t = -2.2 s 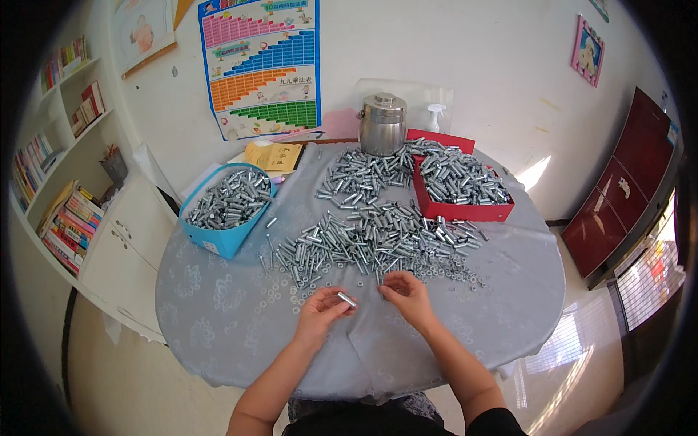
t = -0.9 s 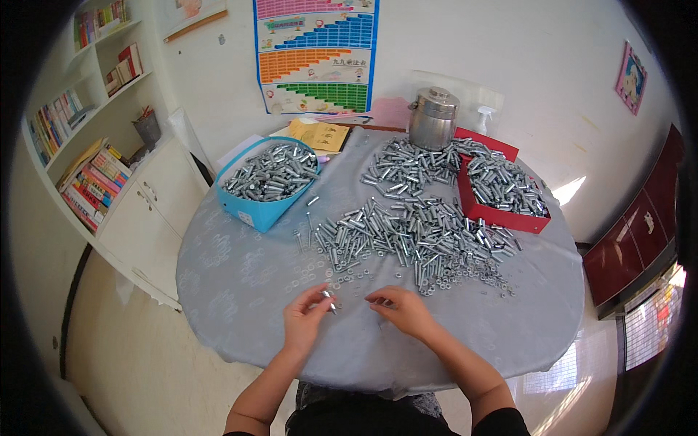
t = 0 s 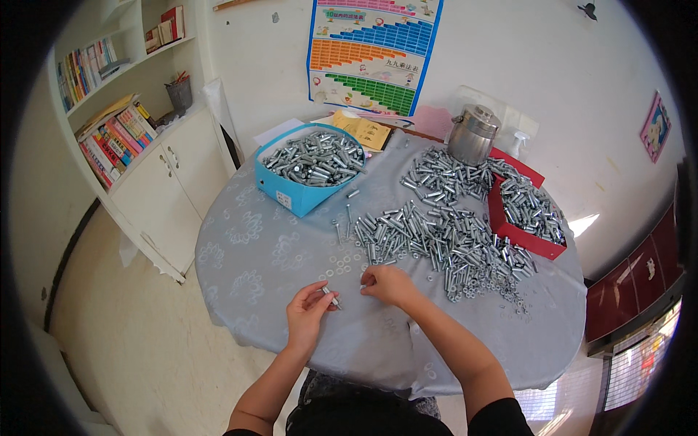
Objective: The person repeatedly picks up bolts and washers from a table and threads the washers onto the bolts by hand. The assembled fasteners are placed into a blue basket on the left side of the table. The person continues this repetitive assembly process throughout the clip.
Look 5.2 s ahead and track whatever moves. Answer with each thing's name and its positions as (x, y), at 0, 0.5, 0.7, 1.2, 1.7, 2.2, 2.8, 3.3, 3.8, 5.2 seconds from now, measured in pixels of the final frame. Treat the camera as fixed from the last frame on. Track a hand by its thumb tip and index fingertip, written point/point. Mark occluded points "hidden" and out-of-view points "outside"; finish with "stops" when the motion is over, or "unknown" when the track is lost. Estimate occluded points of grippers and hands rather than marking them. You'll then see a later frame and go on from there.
steel bolt with sleeve: (330, 296) (340, 295) (345, 296) (348, 296) (352, 297) (353, 297) (353, 289) (358, 293) (361, 299) (366, 294)
flat metal washer: (362, 287) (356, 300) (357, 300) (357, 296) (359, 296) (360, 295) (359, 283) (365, 289) (369, 296) (374, 291)
steel hex nut: hidden hidden hidden hidden hidden hidden (396, 273) (384, 278) (374, 294) (378, 290)
left hand: (330, 296)/(327, 282) (327, 292)/(326, 289) (334, 292)/(332, 291) (337, 294)/(337, 295) (340, 295)/(342, 299) (343, 294)/(346, 299) (342, 295)/(344, 295) (346, 299)/(347, 299) (347, 303)/(347, 303) (352, 296)/(352, 298)
right hand: (364, 292)/(367, 284) (362, 301)/(361, 296) (364, 302)/(361, 296) (366, 299)/(363, 292) (368, 295)/(362, 290) (369, 295)/(364, 286) (400, 276)/(399, 268) (387, 285)/(387, 277) (378, 297)/(376, 291) (385, 287)/(381, 287)

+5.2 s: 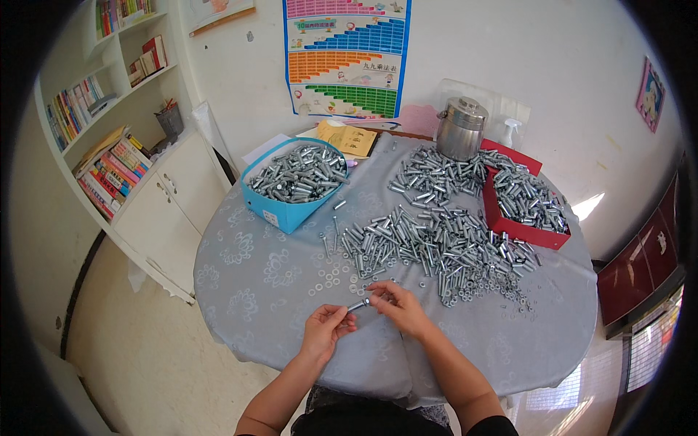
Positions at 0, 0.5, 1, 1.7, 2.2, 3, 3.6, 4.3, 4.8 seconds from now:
steel bolt with sleeve: (357, 305) (356, 303) (271, 187) hidden hidden hidden hidden hidden hidden
steel bolt: hidden hidden hidden (357, 262) (353, 275) (344, 284) (348, 274) (364, 283) (357, 279)
steel sleeve tube: hidden hidden hidden hidden hidden (381, 284) (384, 278) (377, 284) (361, 277)
left hand: (342, 309)/(343, 310) (341, 305)/(340, 305) (271, 189)/(269, 184) (366, 266)/(350, 263) (359, 279)/(352, 279) (353, 290)/(350, 284) (352, 277)/(353, 276) (357, 279)/(366, 281) (350, 275)/(359, 289)
right hand: (374, 297)/(371, 297) (378, 292)/(375, 306) (389, 280)/(380, 293) (393, 279)/(390, 283) (384, 290)/(383, 279) (383, 292)/(382, 282) (388, 281)/(389, 275) (382, 289)/(383, 282) (382, 287)/(382, 277)

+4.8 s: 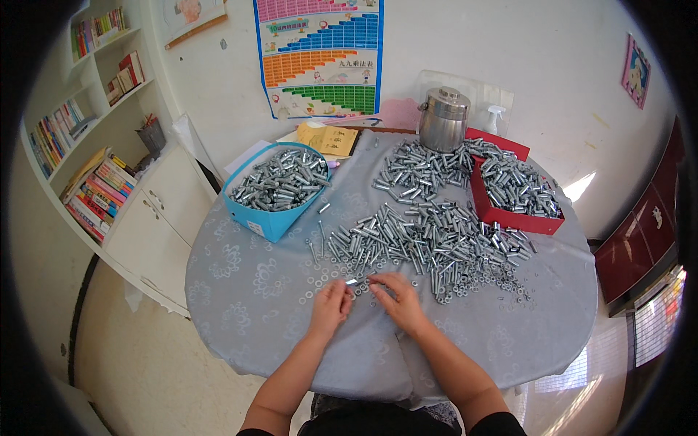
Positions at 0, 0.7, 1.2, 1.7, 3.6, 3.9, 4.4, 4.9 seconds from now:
steel bolt: (347, 283) (333, 278) (333, 280) (334, 280) (338, 281) (347, 287) (356, 293) (359, 296)
steel sleeve tube: (351, 281) (336, 276) (337, 277) (337, 278) (342, 280) (350, 286) (358, 293) (361, 296)
left hand: (340, 280)/(350, 294) (326, 276)/(338, 288) (327, 276)/(339, 288) (328, 276)/(339, 289) (331, 278)/(342, 290) (339, 280)/(347, 296) (348, 285)/(348, 306) (352, 288)/(350, 309)
right hand: (374, 290)/(372, 279) (374, 295)/(374, 288) (369, 299)/(370, 294) (367, 306)/(368, 299) (363, 313)/(365, 306) (373, 291)/(374, 284) stops

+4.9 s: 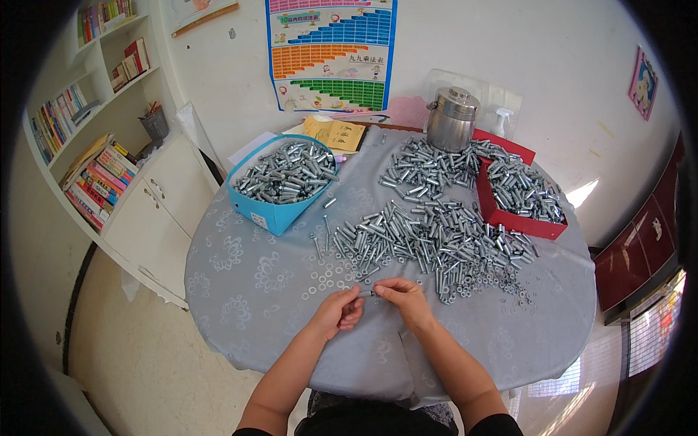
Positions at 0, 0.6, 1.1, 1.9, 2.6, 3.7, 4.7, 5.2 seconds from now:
steel bolt: (363, 293) (359, 287) (339, 280) (357, 289) (343, 281) (355, 287) stops
steel sleeve tube: (365, 293) (361, 286) (342, 279) (359, 289) (346, 280) (357, 286) stops
flat metal washer: (372, 293) (367, 285) (347, 277) (365, 288) (352, 278) (364, 285) stops
small lock washer: hidden hidden (359, 307) (368, 287) hidden hidden hidden hidden
left hand: (356, 285)/(354, 306) (348, 281)/(351, 301) (330, 272)/(338, 291) (349, 281)/(349, 302) (332, 273)/(340, 293) (347, 279)/(348, 301) stops
right hand: (379, 289)/(377, 284) (380, 286)/(376, 284) (363, 311)/(364, 303) (373, 290)/(372, 284) (365, 292)/(369, 282) (375, 287)/(368, 281) (376, 289)/(374, 285) (379, 285)/(374, 288)

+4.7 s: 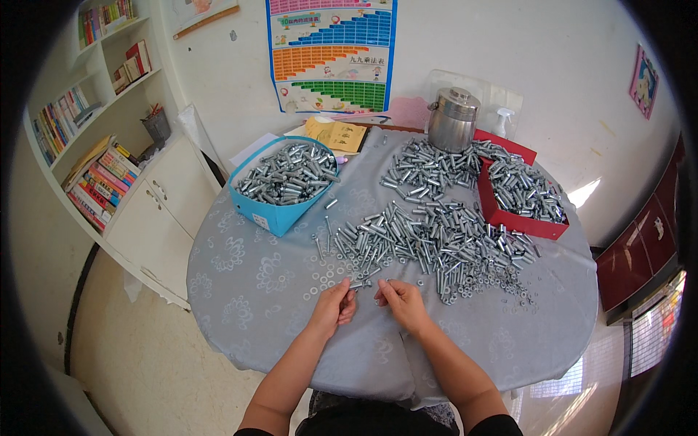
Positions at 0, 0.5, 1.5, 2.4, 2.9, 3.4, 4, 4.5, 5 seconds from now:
steel bolt: (356, 286) (355, 284) (278, 218) hidden hidden hidden hidden hidden hidden
steel sleeve tube: (358, 284) (358, 283) (281, 217) hidden hidden hidden hidden hidden hidden
steel bolt: (317, 246) (317, 246) (317, 246) (318, 248) (344, 263) (354, 278) (351, 274) (358, 279) (370, 286)
steel sleeve tube: hidden hidden hidden hidden (452, 248) (387, 270) (375, 282) (374, 284) (378, 288)
left hand: (346, 278)/(348, 299) (345, 278)/(347, 298) (278, 220)/(280, 228) (319, 253)/(312, 252) (342, 268)/(340, 267) (352, 279)/(353, 275) (352, 276)/(354, 272) (360, 283)/(362, 277) (367, 288)/(370, 274)
right hand: (377, 289)/(375, 286) (380, 285)/(376, 288) (386, 276)/(378, 288) (415, 263)/(418, 257) (451, 253)/(457, 245) (392, 277)/(390, 267) (376, 290)/(377, 280) stops

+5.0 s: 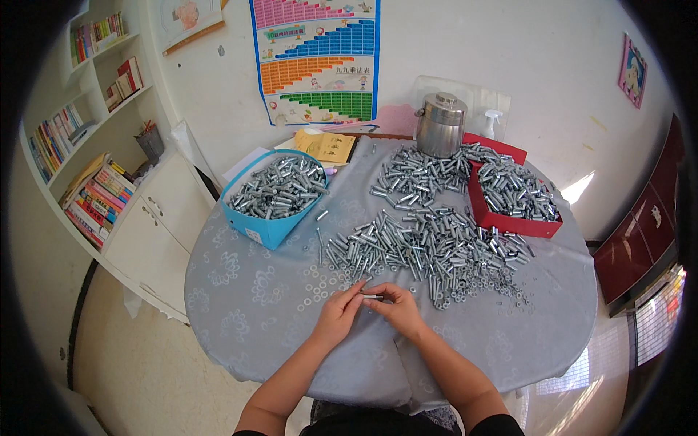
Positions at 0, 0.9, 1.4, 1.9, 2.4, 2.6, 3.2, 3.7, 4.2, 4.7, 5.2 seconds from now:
steel bolt: (362, 295) (320, 274) (335, 281) (350, 292) (346, 290) (345, 290) (356, 298) stops
steel sleeve tube: (371, 296) (324, 272) (338, 280) (354, 292) (349, 290) (347, 289) (358, 298) stops
flat metal washer: hidden (349, 305) (355, 297) (363, 290) (355, 289) (354, 287) (365, 297) stops
steel hex nut: hidden hidden hidden hidden hidden hidden hidden hidden (381, 288) (366, 291) (367, 296)
left hand: (359, 297)/(362, 283) (313, 275)/(320, 271) (328, 280)/(337, 278) (342, 288)/(353, 290) (337, 286)/(347, 289) (335, 285)/(346, 287) (347, 291)/(357, 297) stops
right hand: (367, 303)/(367, 292) (358, 310)/(355, 302) (357, 301)/(360, 296) (369, 290)/(368, 287) (373, 296)/(374, 288) (377, 303)/(377, 297) (371, 295)/(371, 292) (373, 294)/(372, 292) (386, 290)/(388, 282) (370, 298)/(370, 285) (367, 301)/(371, 291)

